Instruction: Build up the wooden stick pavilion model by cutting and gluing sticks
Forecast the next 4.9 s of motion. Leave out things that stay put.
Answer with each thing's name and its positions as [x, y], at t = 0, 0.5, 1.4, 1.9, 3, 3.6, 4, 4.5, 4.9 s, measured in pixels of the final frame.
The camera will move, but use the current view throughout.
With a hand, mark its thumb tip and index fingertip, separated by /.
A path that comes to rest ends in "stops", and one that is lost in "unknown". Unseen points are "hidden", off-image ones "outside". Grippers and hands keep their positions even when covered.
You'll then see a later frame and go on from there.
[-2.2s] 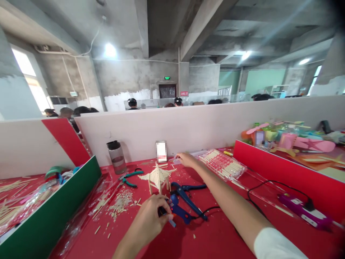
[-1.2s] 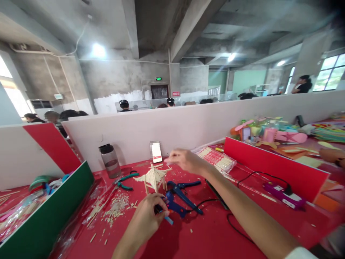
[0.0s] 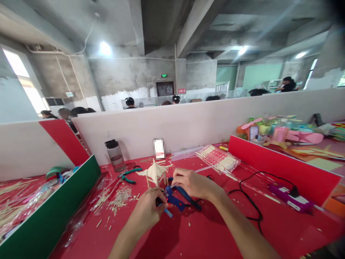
blue hot glue gun: [174, 199] [174, 200] [172, 200] [171, 199] [179, 174] [176, 178] stops
long translucent glue stick: [204, 168] [202, 165] [203, 172] [203, 178] [227, 173] [233, 192] [235, 194] [239, 190] [239, 195]
left hand: [166, 204]/[167, 205] [165, 204]/[166, 205] [163, 204]/[165, 205] [164, 207]/[167, 208] [153, 189]/[150, 190] [156, 192]/[154, 193] stops
right hand: [176, 185]/[172, 188] [177, 184]/[171, 189] [173, 192]/[172, 192] [172, 211]/[175, 200] [179, 179]/[176, 179] [174, 182]/[177, 185] [173, 181]/[176, 184] [175, 181]/[179, 185] [175, 181]/[180, 183]

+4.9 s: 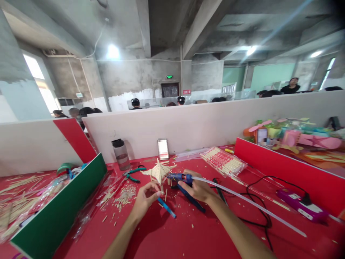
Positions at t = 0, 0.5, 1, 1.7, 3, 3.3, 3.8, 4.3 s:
blue hot glue gun: [182, 178] [180, 179] [183, 179] [181, 179] [184, 176] [185, 178] [190, 174] [178, 184]
long translucent glue stick: [245, 199] [246, 202] [247, 195] [248, 203] [234, 176] [233, 165] [221, 155] [216, 164]
short wooden stick: [159, 190] [159, 190] [159, 190] [159, 190] [159, 190] [157, 191] [152, 188] [154, 193]
left hand: [162, 192]/[159, 193] [162, 192]/[159, 193] [162, 192]/[159, 193] [162, 192]/[159, 193] [161, 192]/[158, 193] [161, 192]/[157, 192] [155, 189]/[153, 191] [159, 194]/[153, 195]
right hand: [179, 181]/[184, 184] [177, 182]/[183, 185] [181, 182]/[186, 185] [179, 182]/[185, 184] [183, 179]/[181, 182] [184, 182]/[187, 189] [193, 186]/[195, 182] [185, 196]/[182, 190]

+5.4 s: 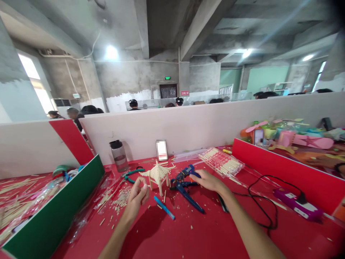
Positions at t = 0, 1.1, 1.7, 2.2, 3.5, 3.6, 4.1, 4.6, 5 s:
long translucent glue stick: [214, 159] [219, 165] [222, 170] stops
short wooden stick: [145, 183] [146, 183] [146, 182] [148, 184] [151, 187] [151, 188] [158, 191] stops
left hand: [147, 184]/[146, 187] [149, 183]/[148, 186] [149, 183]/[149, 187] [152, 185]/[149, 188] [153, 186]/[150, 189] [153, 187]/[151, 191] [157, 192]/[155, 194] [159, 192]/[158, 194] [158, 191]/[158, 194]
right hand: [189, 175]/[192, 180] [193, 169]/[195, 172] [191, 170]/[193, 169] [161, 199]/[161, 196] [169, 197]/[169, 200] [169, 195]/[167, 198] [167, 194]/[161, 194] [162, 194]/[161, 194] [163, 194]/[161, 194]

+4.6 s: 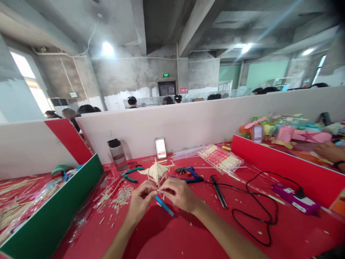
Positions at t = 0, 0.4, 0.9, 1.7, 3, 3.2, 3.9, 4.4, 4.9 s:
left hand: [157, 191]/[157, 192] [157, 189]/[157, 192] [152, 183]/[152, 180] [157, 187]/[155, 186] [160, 188]/[161, 190] [160, 188]/[161, 191] [158, 187]/[158, 193] [157, 188]/[158, 191] [156, 188]/[159, 190]
right hand: [161, 192]/[160, 192] [161, 192]/[160, 192] [164, 176]/[163, 178] [163, 176]/[161, 178] [163, 177]/[163, 178] [169, 174]/[169, 174] [166, 179]/[169, 176] [162, 180]/[163, 179] [162, 179]/[164, 180]

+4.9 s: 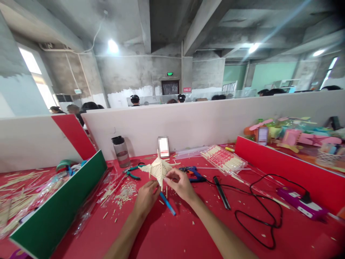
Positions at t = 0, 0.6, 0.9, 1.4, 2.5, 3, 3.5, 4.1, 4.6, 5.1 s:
left hand: [159, 186]/[161, 189] [159, 186]/[160, 191] [164, 188]/[165, 194] [165, 189]/[168, 194] [165, 189]/[166, 193] [162, 186]/[165, 185] [159, 184]/[159, 190] [159, 186]/[161, 191] [159, 186]/[161, 189] [166, 188]/[167, 194]

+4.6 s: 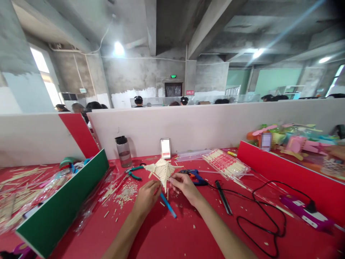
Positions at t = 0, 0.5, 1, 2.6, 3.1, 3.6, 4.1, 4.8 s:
wooden stick pavilion model: [163, 170] [164, 170] [159, 168] [155, 169] [156, 167] stops
dark blue cutting pliers: [198, 185] [198, 185] [198, 185] [187, 172] [176, 182] [167, 195] [165, 196] [186, 188]
left hand: [161, 187]/[163, 191] [168, 189]/[169, 195] [164, 186]/[166, 189] [159, 184]/[158, 187] [151, 185]/[152, 188] [145, 176]/[153, 168] [149, 179]/[160, 172] [150, 181]/[161, 173]
right hand: [170, 178]/[171, 184] [167, 181]/[166, 182] [169, 181]/[167, 186] [186, 166]/[182, 168] [180, 172]/[174, 178] [166, 180]/[163, 186] [164, 181]/[161, 185] [179, 181]/[181, 169]

